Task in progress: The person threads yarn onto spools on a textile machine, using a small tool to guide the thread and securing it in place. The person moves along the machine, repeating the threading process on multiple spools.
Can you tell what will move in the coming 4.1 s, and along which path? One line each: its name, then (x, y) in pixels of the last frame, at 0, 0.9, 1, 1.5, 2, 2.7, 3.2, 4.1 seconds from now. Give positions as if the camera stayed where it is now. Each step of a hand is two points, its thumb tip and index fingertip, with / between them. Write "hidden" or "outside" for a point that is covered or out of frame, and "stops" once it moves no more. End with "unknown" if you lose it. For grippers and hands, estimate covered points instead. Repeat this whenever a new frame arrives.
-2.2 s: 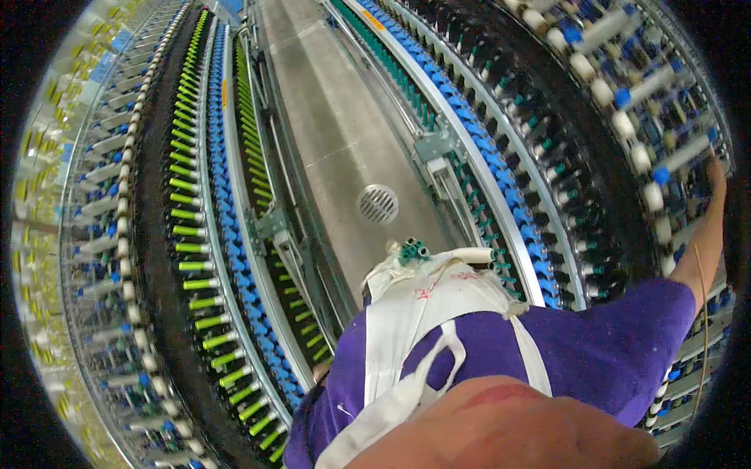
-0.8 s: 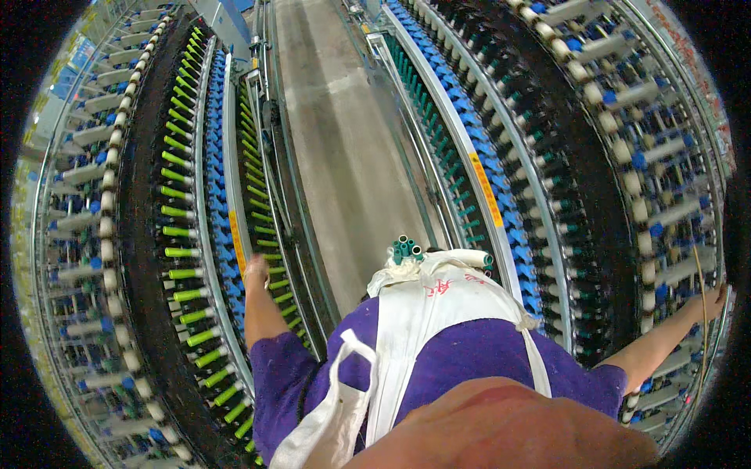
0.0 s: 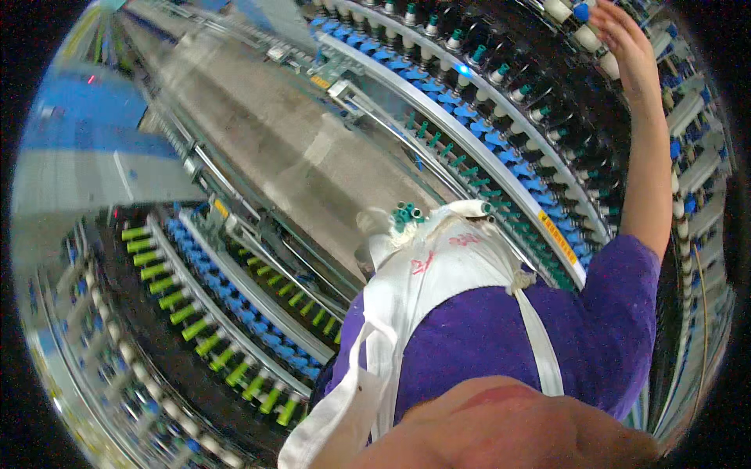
left hand: (346, 313)/(347, 320) (394, 141)/(399, 143) (400, 131)/(404, 136) (398, 119)/(404, 117) (394, 116)/(398, 119) (460, 32)/(467, 40) (485, 38)/(489, 47) (460, 82)/(451, 87)
right hand: (609, 22)/(602, 7) outside outside (569, 2)/outside outside outside outside outside

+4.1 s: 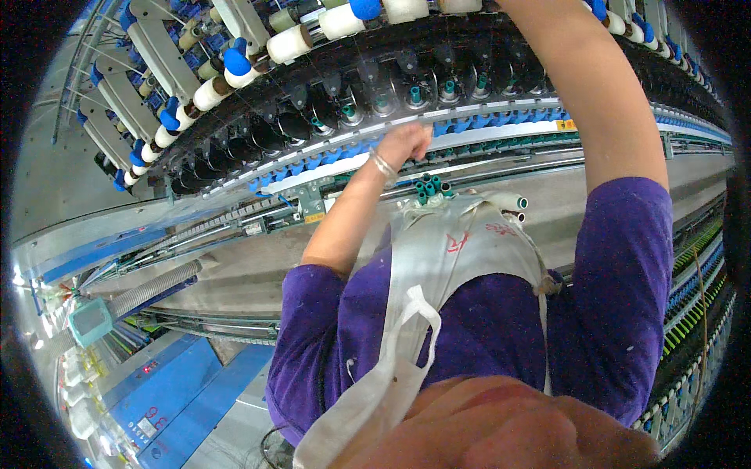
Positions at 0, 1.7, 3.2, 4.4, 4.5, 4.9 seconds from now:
white yarn bobbin on teal tube: hidden hidden (451, 143) (338, 180) (320, 188) (295, 218)
left hand: (427, 135)/(425, 145) (426, 54)/(426, 70) (453, 177)/(437, 124) (358, 178)/(341, 195) (339, 184)/(330, 199) (283, 190)/(292, 197)
right hand: outside (459, 10)/(444, 10) (486, 103)/(478, 101) (478, 131)/(476, 114) (489, 118)/(493, 110) (452, 120)/(447, 114)

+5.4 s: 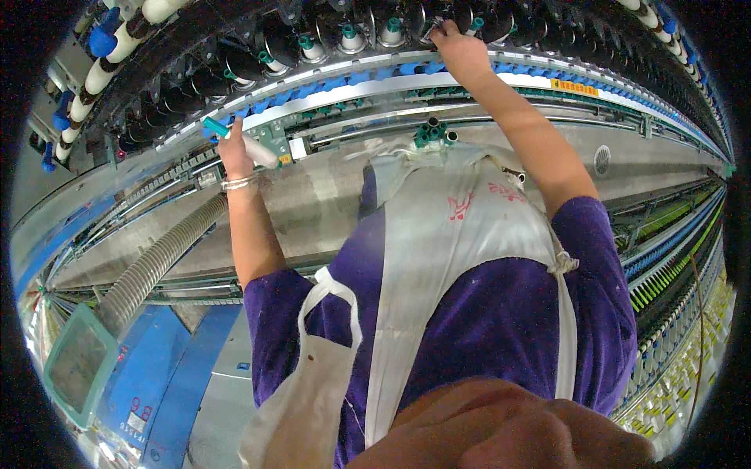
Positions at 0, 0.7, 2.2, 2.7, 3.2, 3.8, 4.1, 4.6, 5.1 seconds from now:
white yarn bobbin on teal tube: (244, 143) (451, 57) hidden hidden hidden hidden hidden hidden hidden
left hand: (234, 119)/(240, 125) (469, 57)/(447, 29) (404, 114)/(405, 105) outside outside (476, 63)/(469, 57) (631, 109)/(627, 110) (677, 106)/(678, 93) (683, 115)/(682, 110)
right hand: (449, 49)/(437, 37) outside/(544, 27) outside unknown

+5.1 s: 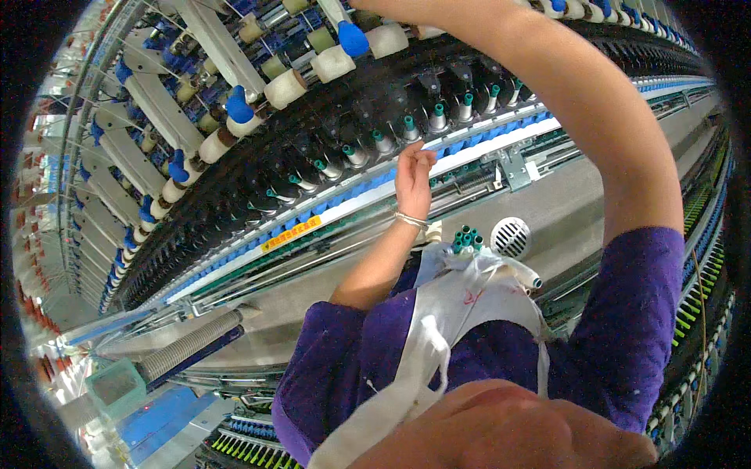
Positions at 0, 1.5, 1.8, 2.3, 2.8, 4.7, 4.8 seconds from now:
strand of white roving fiber: hidden (670, 90) hidden (679, 109) (664, 82) hidden hidden
left hand: (423, 157)/(422, 145) (622, 117)/(620, 113) (663, 64)/(654, 52) (664, 84)/(672, 94) (664, 73)/(663, 77) (558, 186)/(546, 183) (567, 174)/(557, 172)
right hand: (400, 9)/(395, 3) (683, 86)/(682, 81) unknown

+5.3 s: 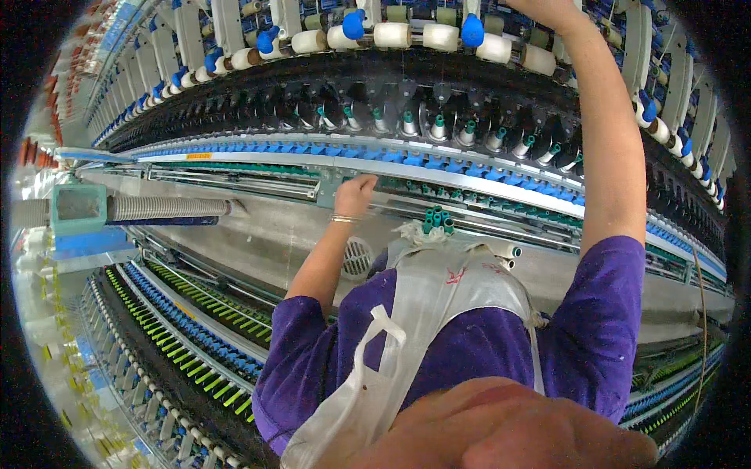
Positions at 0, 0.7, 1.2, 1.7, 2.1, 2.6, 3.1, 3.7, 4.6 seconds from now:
left hand: (375, 181)/(374, 178) (375, 189)/(370, 188) (390, 195)/(388, 193) (385, 200)/(382, 200) (388, 205)/(385, 204) (391, 206)/(389, 205) (393, 204)/(391, 203) (402, 177)/(401, 175) (488, 114)/(482, 106)
right hand: outside (515, 3)/outside (516, 18)/(497, 5) (517, 9)/outside (511, 16)/(495, 5) (510, 14)/(501, 6) (513, 12)/(495, 6) outside (516, 175)/(513, 160)

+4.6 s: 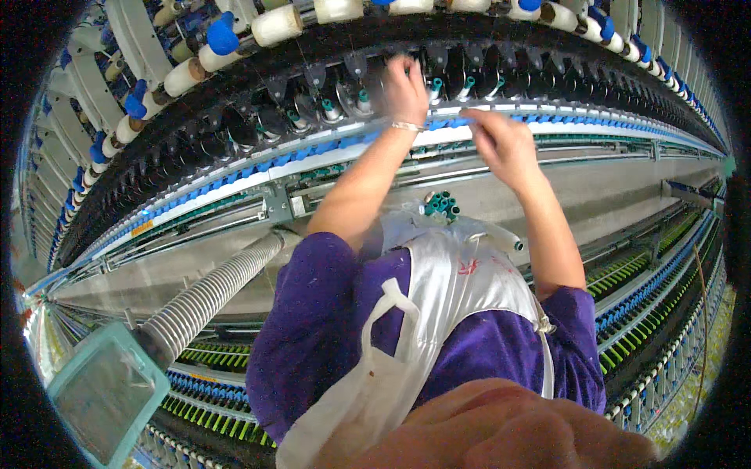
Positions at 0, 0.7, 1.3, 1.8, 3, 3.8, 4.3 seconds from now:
white yarn bobbin on teal tube: hidden (383, 205) (407, 194) (412, 191) (412, 148) (365, 183) (358, 181)
left hand: (415, 68)/(404, 62) (355, 122)/(367, 120) (396, 112)/(413, 118) (415, 115)/(426, 125) (414, 176)/(406, 119) (368, 177)/(391, 168) (366, 181)/(367, 173)
right hand: (473, 128)/(465, 114) (412, 77)/(415, 72) (408, 83)/(414, 77) (434, 151)/(436, 146) (434, 123)/(431, 120) (447, 122)/(419, 121) (389, 120)/(387, 132)

